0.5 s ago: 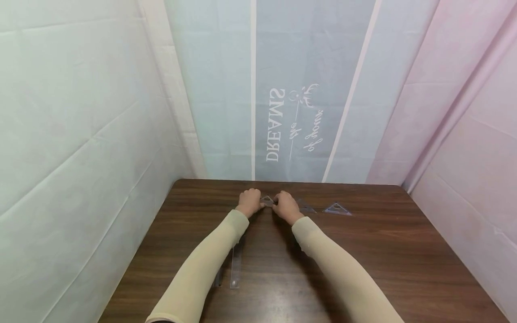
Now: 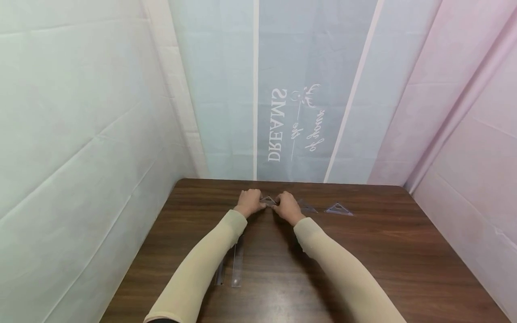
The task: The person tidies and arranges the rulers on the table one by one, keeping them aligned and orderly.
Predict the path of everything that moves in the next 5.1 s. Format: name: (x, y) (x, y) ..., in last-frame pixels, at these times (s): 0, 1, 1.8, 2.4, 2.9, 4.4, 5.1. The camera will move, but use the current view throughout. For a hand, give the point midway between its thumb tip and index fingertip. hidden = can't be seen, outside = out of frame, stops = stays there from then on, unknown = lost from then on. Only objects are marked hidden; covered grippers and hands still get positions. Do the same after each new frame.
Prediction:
clear pinkish triangle ruler: (269, 202) (267, 201) (269, 209) (271, 216) (273, 227) (268, 259) (266, 263)
left hand: (267, 206) (266, 204) (266, 211) (268, 218) (271, 230) (264, 262) (261, 268)
right hand: (278, 207) (277, 205) (280, 213) (283, 221) (286, 234) (283, 266) (278, 270)

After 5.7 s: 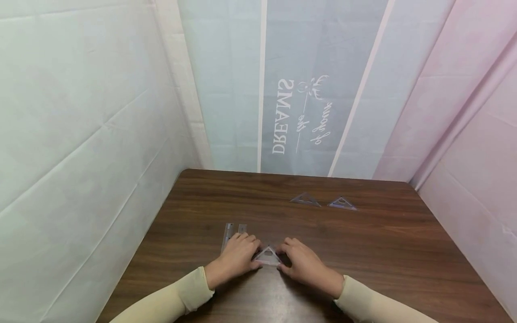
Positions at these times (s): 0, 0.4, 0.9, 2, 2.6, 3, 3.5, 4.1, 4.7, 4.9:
left hand: (263, 261) (263, 262) (264, 262) (269, 253) (281, 236) (289, 225) (293, 211) (298, 204) (300, 202) (302, 201)
right hand: (281, 264) (281, 265) (281, 265) (283, 261) (294, 246) (305, 231) (314, 218) (318, 208) (316, 204) (315, 204)

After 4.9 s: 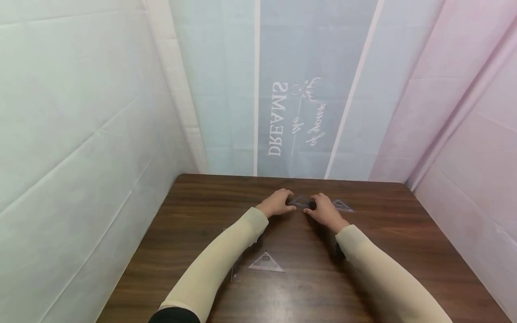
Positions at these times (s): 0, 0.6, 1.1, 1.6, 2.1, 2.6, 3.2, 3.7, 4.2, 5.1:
clear grayish triangle ruler: (301, 202) (300, 200) (301, 200) (301, 200) (301, 201) (301, 201) (300, 198) (301, 198) (300, 201) (299, 213)
left hand: (299, 203) (298, 201) (299, 202) (299, 203) (298, 203) (298, 203) (297, 201) (297, 201) (299, 204) (298, 216)
right hand: (312, 206) (312, 205) (312, 205) (312, 206) (312, 206) (312, 207) (311, 204) (312, 204) (313, 208) (313, 220)

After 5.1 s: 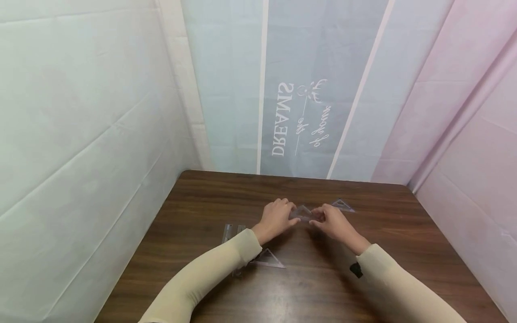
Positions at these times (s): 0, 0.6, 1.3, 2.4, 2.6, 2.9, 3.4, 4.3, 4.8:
clear grayish triangle ruler: (303, 214) (304, 222) (305, 235) (307, 252) (310, 254) stops
left hand: (302, 217) (302, 227) (302, 239) (305, 257) (305, 259) (306, 263) stops
right hand: (316, 221) (317, 230) (318, 243) (322, 260) (323, 263) (324, 266) stops

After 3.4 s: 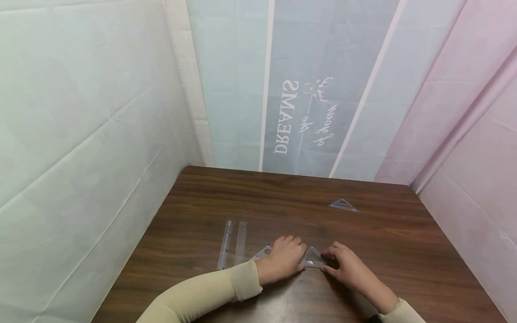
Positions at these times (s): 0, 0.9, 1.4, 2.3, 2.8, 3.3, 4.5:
left hand: (308, 263) (307, 264) (307, 263) (309, 255) (308, 240) (318, 232) (332, 213)
right hand: (327, 267) (326, 268) (326, 267) (326, 263) (332, 252) (341, 242) (358, 217)

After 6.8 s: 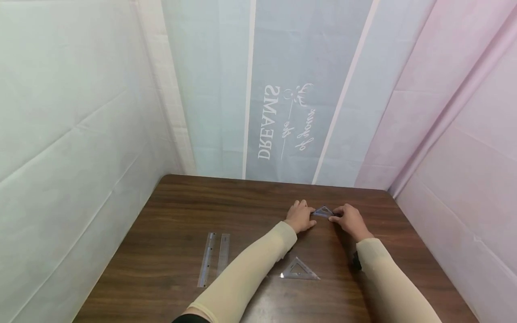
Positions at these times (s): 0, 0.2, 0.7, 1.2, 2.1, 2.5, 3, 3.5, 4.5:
clear blue triangle ruler: (324, 213) (324, 213) (323, 213) (322, 214) (312, 208) (309, 207) (309, 211) (313, 219) (325, 234)
left hand: (321, 217) (321, 217) (320, 217) (320, 218) (310, 209) (307, 209) (308, 214) (313, 222) (326, 238)
right hand: (337, 218) (337, 219) (337, 219) (336, 220) (326, 214) (323, 213) (322, 217) (326, 224) (339, 239)

